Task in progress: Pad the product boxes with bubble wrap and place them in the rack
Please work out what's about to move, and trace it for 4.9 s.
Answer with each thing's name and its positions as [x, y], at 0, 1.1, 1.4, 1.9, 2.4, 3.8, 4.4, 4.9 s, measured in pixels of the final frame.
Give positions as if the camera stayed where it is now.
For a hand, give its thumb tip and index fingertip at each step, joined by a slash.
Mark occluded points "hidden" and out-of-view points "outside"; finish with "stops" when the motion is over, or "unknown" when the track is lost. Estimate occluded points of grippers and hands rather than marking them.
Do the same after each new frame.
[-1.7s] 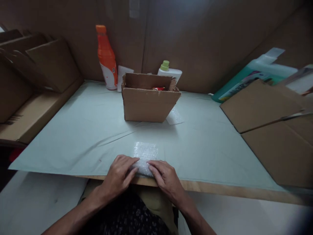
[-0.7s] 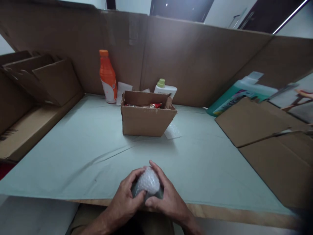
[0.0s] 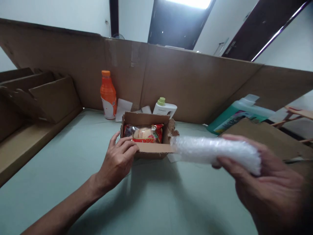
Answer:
cardboard box with cracker packet: [146, 136] [146, 136] [147, 136] [147, 138] [135, 141] [234, 171] [236, 150] [236, 146]
bubble wrap sheet: [215, 152] [156, 138] [156, 139] [155, 142] [154, 146] hidden hidden hidden
left hand: [132, 149]/[138, 150] [130, 147]/[136, 146] [129, 148]/[132, 138] [132, 145]/[126, 133] [117, 162]/[109, 146] [210, 158]/[210, 148] unknown
right hand: [214, 152]/[220, 138] [163, 140]/[154, 139] [164, 136]/[156, 134] [160, 150]/[163, 138] [162, 170]/[172, 142] [244, 192]/[282, 189] [232, 170]/[258, 170] [231, 170]/[252, 168]

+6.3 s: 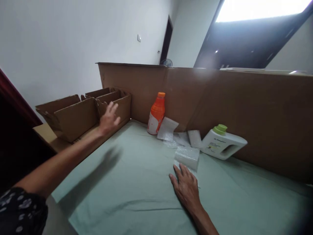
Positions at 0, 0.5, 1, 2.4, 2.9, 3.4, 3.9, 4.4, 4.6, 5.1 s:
cardboard box with red and pink packets: [116, 108] [116, 123] [126, 182] hidden [165, 204] [163, 199] [192, 194] [189, 192] [186, 193] [190, 193]
bubble wrap sheet: [187, 160] [187, 160] [187, 160] [169, 154] [176, 158] [214, 176] [243, 199] [282, 230] outside hidden
left hand: [119, 118]/[118, 106] [114, 123]/[107, 127] [75, 202]/[69, 170] unknown
right hand: [171, 174]/[173, 166] [172, 174]/[172, 167] [171, 187]/[167, 179] [179, 162]/[177, 157] [182, 169]/[180, 170] [213, 220]/[198, 203] [245, 211]/[224, 201] unknown

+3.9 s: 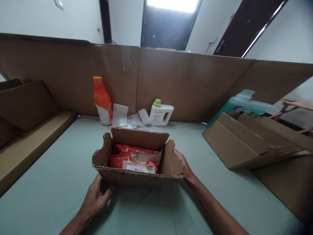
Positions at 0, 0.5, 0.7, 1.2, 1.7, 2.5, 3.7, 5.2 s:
cardboard box with red and pink packets: [138, 161] [138, 160] [135, 162] [137, 145] stops
bubble wrap sheet: [167, 147] [184, 154] [191, 157] outside [136, 232] [139, 231] [133, 231] [133, 234]
left hand: [114, 183]/[111, 176] [113, 182]/[111, 175] [113, 181]/[110, 172] outside/[125, 209] [102, 223]/[95, 194] outside/[113, 211] outside/[124, 225] [102, 196]/[102, 179]

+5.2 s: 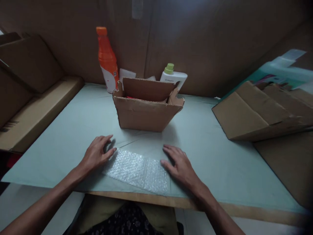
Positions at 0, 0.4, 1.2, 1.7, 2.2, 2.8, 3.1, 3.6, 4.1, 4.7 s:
bubble wrap sheet: [139, 170] [136, 180] [135, 170] [132, 161] [132, 161] [133, 171] [134, 168] [134, 183] [153, 169] [157, 105]
left hand: [115, 146]/[114, 136] [111, 157]/[111, 154] [134, 141]/[137, 134] [124, 175]/[127, 162] [124, 180]/[127, 167] [126, 179]/[129, 168] [125, 170]/[127, 160] [130, 182]/[126, 156] [131, 110]/[135, 98] [128, 117]/[135, 117]
right hand: [162, 157]/[161, 147] [159, 183]/[156, 177] [143, 201]/[133, 200] [136, 173]/[134, 168] [140, 180]/[131, 178] [139, 179]/[134, 175] [138, 178]/[135, 169] [137, 190]/[135, 171] [158, 168]/[156, 168] [160, 105]/[153, 105]

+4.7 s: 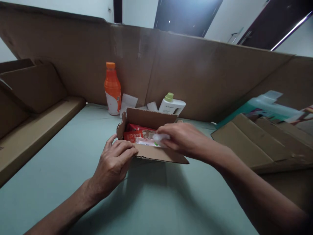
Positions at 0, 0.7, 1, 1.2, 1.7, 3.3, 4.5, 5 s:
cardboard box with red and pink packets: [148, 137] [150, 137] [150, 137] [149, 139] [149, 151] outside hidden [288, 205]
bubble wrap sheet: [160, 138] [146, 139] [148, 141] [149, 142] [149, 163] hidden hidden hidden
left hand: [130, 152]/[137, 152] [126, 152]/[132, 143] [123, 148]/[117, 129] [133, 150]/[127, 137] [116, 178]/[111, 162] outside/[275, 218] [30, 132]/[38, 127] unknown
right hand: [164, 139]/[156, 138] [150, 133]/[141, 127] [184, 149]/[184, 141] [162, 157]/[164, 147] [163, 178]/[165, 171] outside unknown

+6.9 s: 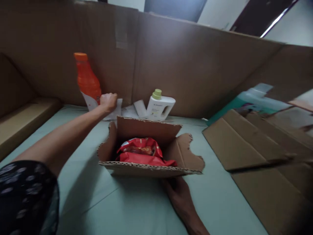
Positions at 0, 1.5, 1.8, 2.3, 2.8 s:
cardboard box with red snack bags: [147, 151] [144, 159] [144, 159] [144, 159] [143, 147]
bubble wrap sheet: hidden [99, 229] outside [134, 225] [136, 227]
right hand: [163, 178]/[164, 174] outside outside [167, 209]/[166, 192] [158, 167]/[157, 159]

